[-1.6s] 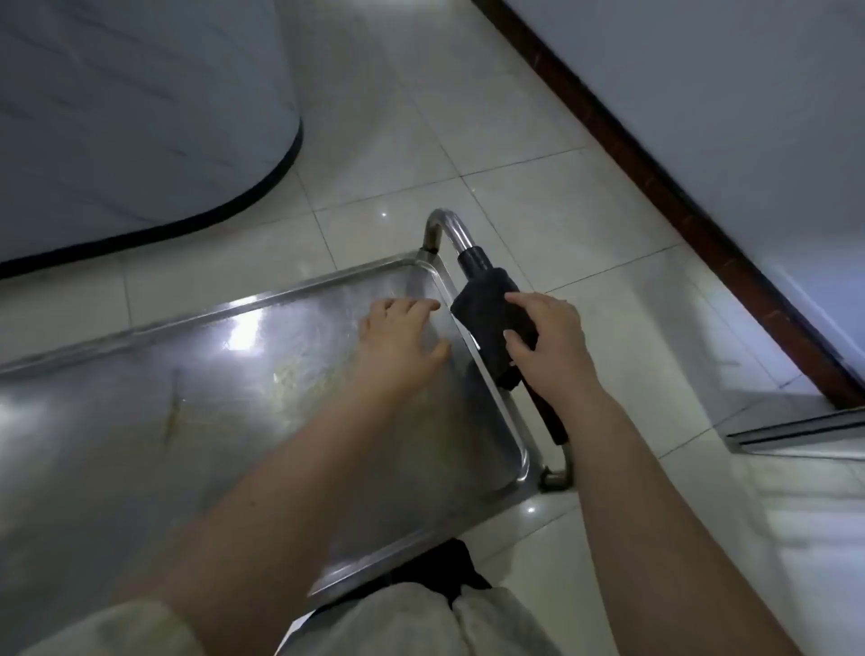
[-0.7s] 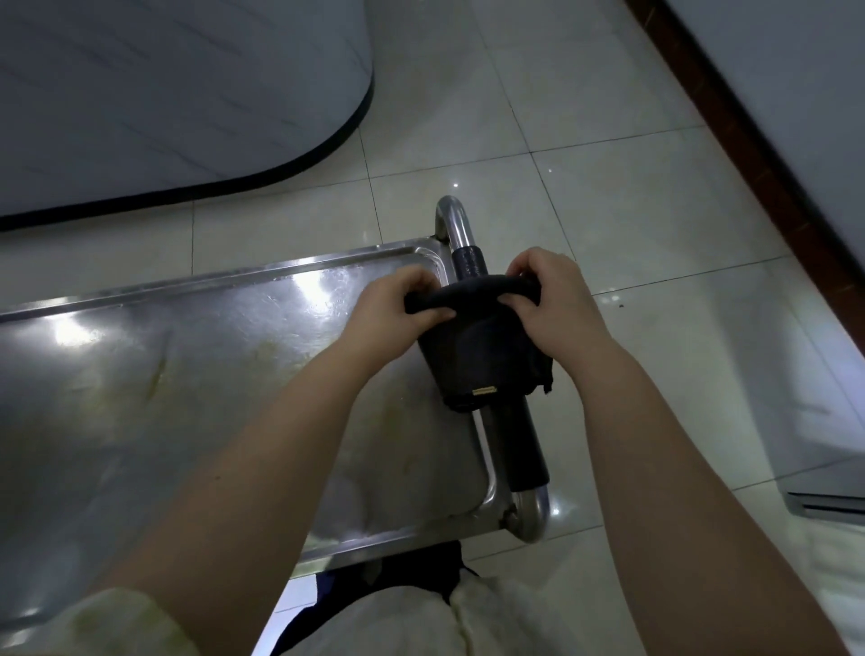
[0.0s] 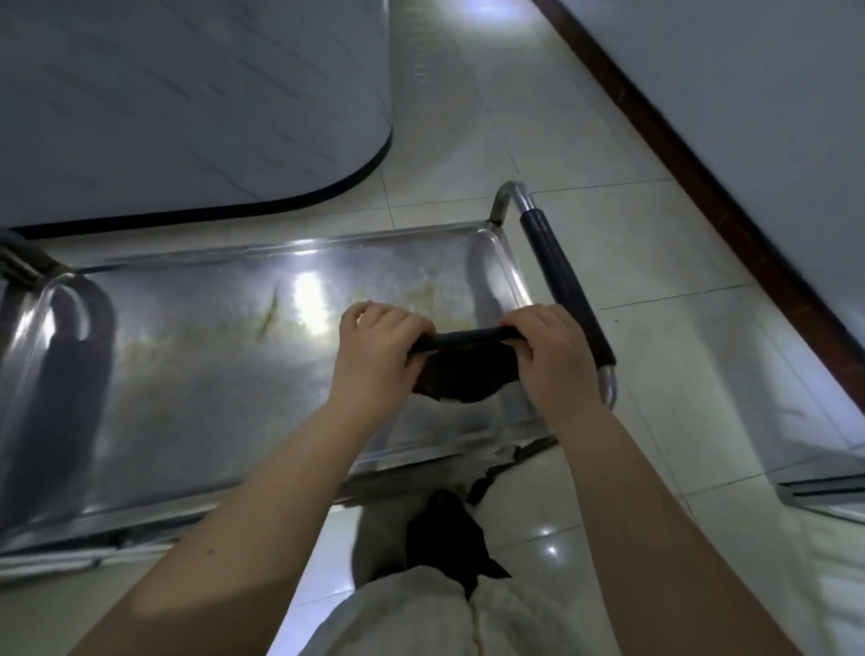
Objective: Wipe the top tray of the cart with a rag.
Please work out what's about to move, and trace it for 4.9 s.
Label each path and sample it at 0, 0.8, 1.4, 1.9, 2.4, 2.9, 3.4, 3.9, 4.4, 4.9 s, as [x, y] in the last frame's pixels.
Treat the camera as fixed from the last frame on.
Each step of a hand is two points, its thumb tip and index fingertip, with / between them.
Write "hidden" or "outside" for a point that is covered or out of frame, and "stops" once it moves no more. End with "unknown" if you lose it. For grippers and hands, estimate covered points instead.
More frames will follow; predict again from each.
black folded rag: [465, 363] [480, 389] [482, 374] [443, 264] [450, 293] [421, 342] [420, 323] [412, 303] [456, 267] [502, 379]
left hand: [417, 350]/[424, 339] [412, 373]/[413, 337] [385, 340]/[378, 314] [383, 342]/[377, 316] [353, 318]/[344, 291] [346, 318]/[340, 289] stops
right hand: [516, 336]/[505, 327] [496, 379]/[495, 344] [451, 375]/[456, 339] [416, 267]/[422, 239] [424, 296]/[431, 268] [392, 348]/[397, 318] [391, 331]/[395, 300] [385, 304]/[392, 275] [427, 269]/[438, 244] [471, 380]/[479, 350]

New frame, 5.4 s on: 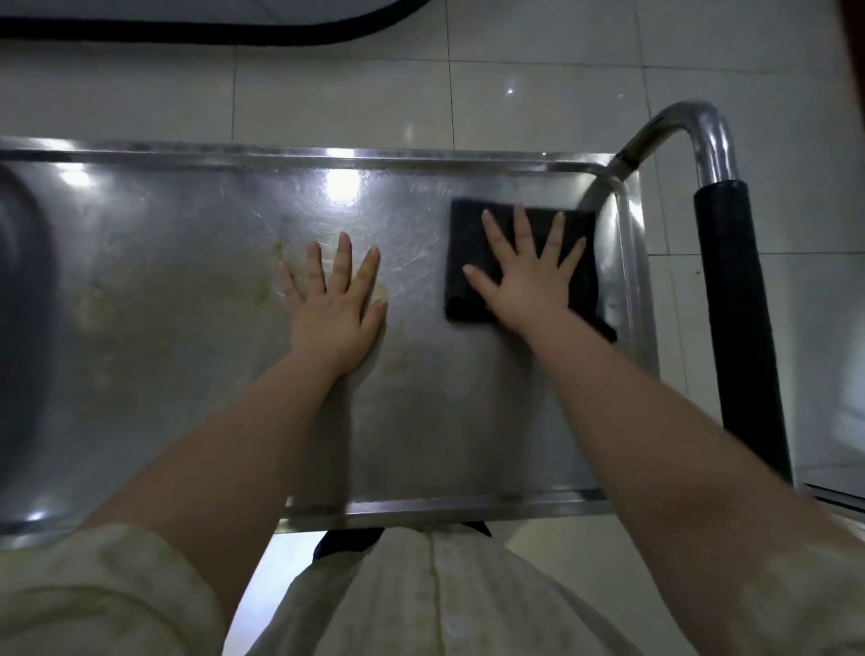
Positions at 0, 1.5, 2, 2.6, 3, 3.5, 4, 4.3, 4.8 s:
black folded rag: [522, 264] [375, 344] [362, 332] [437, 438] [367, 442] [235, 328] [243, 292] [225, 425] [224, 284]
left hand: [380, 295]/[370, 248] [257, 292]/[248, 246] [256, 292]/[250, 248] [257, 294]/[250, 250] [256, 294]/[249, 250] [123, 305]/[117, 259] [120, 303]/[115, 257] [117, 303]/[113, 257] [96, 307]/[102, 261]
right hand: [468, 268]/[492, 215] [327, 347]/[339, 293] [312, 339]/[330, 284] [386, 440]/[411, 384] [320, 461]/[331, 398] [183, 336]/[200, 278] [192, 294]/[220, 242] [178, 429]/[203, 369] [173, 295]/[192, 241]

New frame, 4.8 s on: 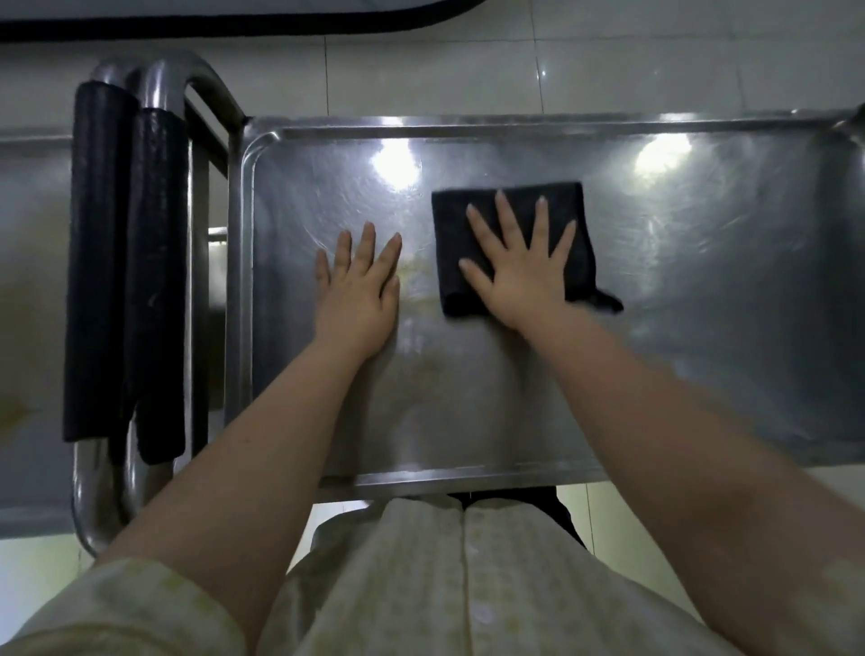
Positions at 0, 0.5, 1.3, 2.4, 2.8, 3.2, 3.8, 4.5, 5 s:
black folded rag: [514, 249] [449, 275] [439, 340] [421, 406] [349, 281] [337, 211] [331, 212] [334, 396] [332, 394]
left hand: [394, 275]/[395, 232] [326, 294]/[318, 253] [326, 294]/[316, 253] [459, 390]/[440, 333] [399, 274]/[366, 216] [389, 206]/[355, 157] [382, 207]/[350, 159] [383, 384]/[338, 340] [385, 386]/[340, 341]
right hand: [465, 262]/[478, 209] [401, 286]/[409, 233] [388, 357]/[395, 303] [452, 260]/[455, 214] [440, 234]/[444, 192] [441, 235]/[446, 191] [441, 235]/[449, 195] [445, 249]/[447, 202] [596, 399]/[602, 340]

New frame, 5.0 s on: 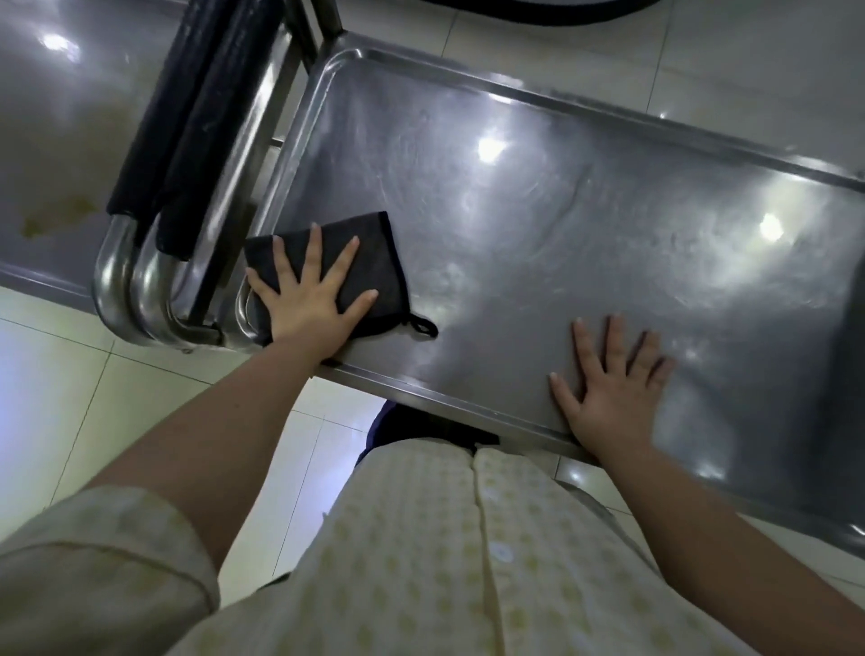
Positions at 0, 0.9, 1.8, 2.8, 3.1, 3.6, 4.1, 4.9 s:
black folded rag: [327, 280] [330, 312] [572, 383] [776, 426] [833, 390] [825, 329] [671, 231] [669, 328]
left hand: [373, 291]/[350, 240] [377, 331]/[352, 273] [521, 357]/[528, 310] [581, 277]/[589, 234] [583, 265]/[593, 225] [582, 264]/[585, 225] stops
right hand: [557, 374]/[584, 325] [635, 402]/[659, 354] [533, 378]/[551, 333] [729, 406]/[770, 366] [790, 357]/[842, 336] [776, 311]/[819, 278] [626, 223]/[652, 180] [621, 317]/[651, 280]

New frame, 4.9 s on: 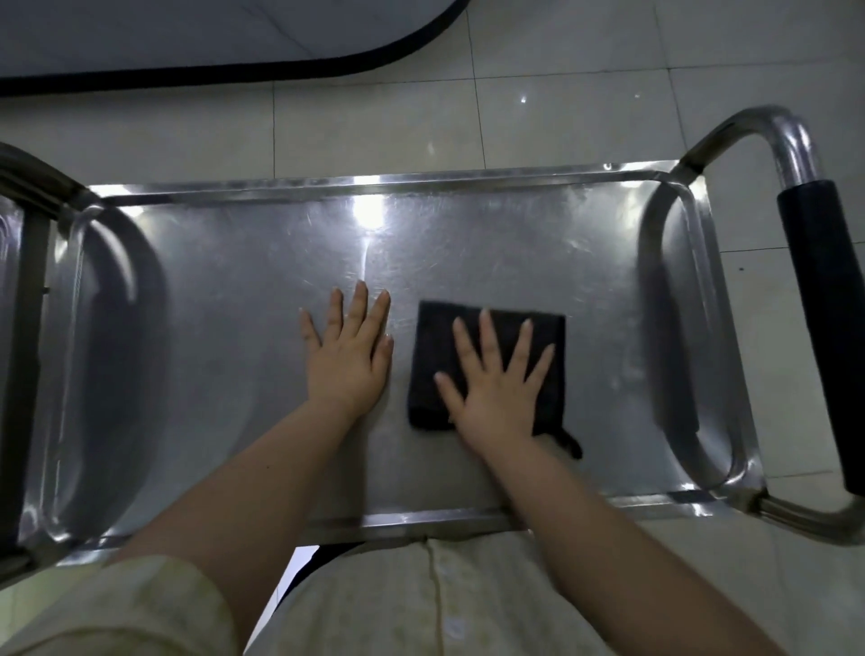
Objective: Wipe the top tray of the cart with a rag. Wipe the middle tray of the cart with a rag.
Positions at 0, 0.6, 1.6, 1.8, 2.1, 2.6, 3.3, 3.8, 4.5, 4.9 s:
black folded rag: [488, 369] [459, 424] outside outside outside outside [517, 504] [505, 434] [585, 427] [524, 424]
left hand: [387, 333]/[382, 293] [417, 386]/[417, 360] outside outside outside outside [494, 502]/[495, 492] [468, 424]/[463, 401] [469, 403]/[464, 377] [462, 398]/[459, 372]
right hand: [439, 376]/[460, 327] [483, 376]/[481, 364] outside outside outside outside [553, 485]/[543, 479] [523, 428]/[522, 405] [559, 429]/[575, 401] [491, 428]/[503, 395]

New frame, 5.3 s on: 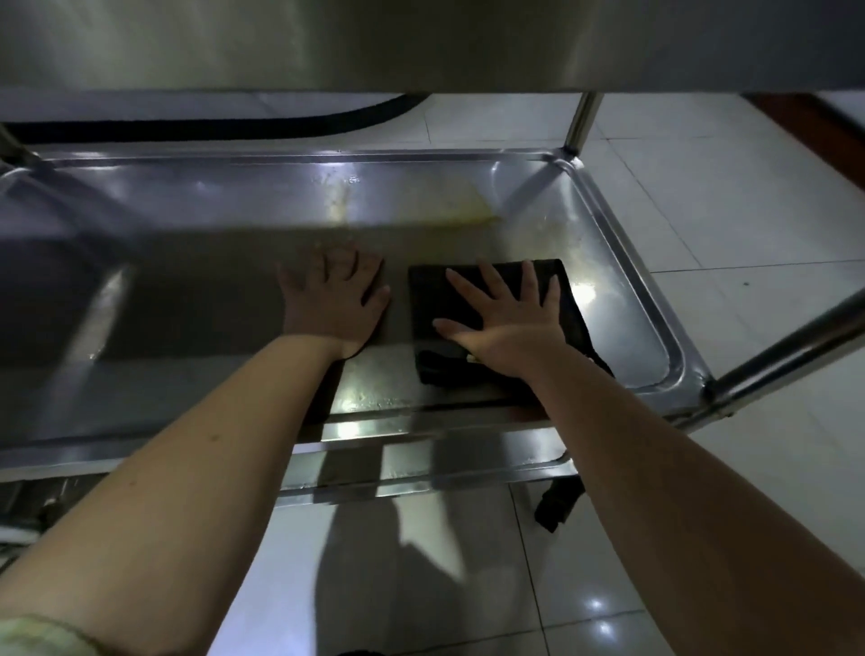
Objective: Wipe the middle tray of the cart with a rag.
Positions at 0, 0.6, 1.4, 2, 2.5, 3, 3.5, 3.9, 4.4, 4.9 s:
black folded rag: [496, 321] [479, 292] [461, 244] [546, 355] [535, 226] [578, 337] [534, 241] [502, 281] [448, 342] [396, 229]
left hand: [385, 287]/[378, 250] [383, 281]/[375, 243] [383, 280]/[374, 240] [395, 285]/[379, 244] [406, 295]/[392, 249] [406, 293]/[390, 248] [406, 298]/[393, 250] [400, 292]/[387, 248] [294, 280]/[284, 246] [294, 281]/[286, 239]
right hand: [439, 321]/[453, 267] [425, 299]/[436, 249] [412, 247]/[427, 207] [504, 373]/[501, 306] [493, 228]/[503, 192] [525, 347]/[532, 291] [486, 244]/[498, 205] [452, 286]/[461, 240] [391, 359]/[390, 303] [341, 236]/[359, 198]

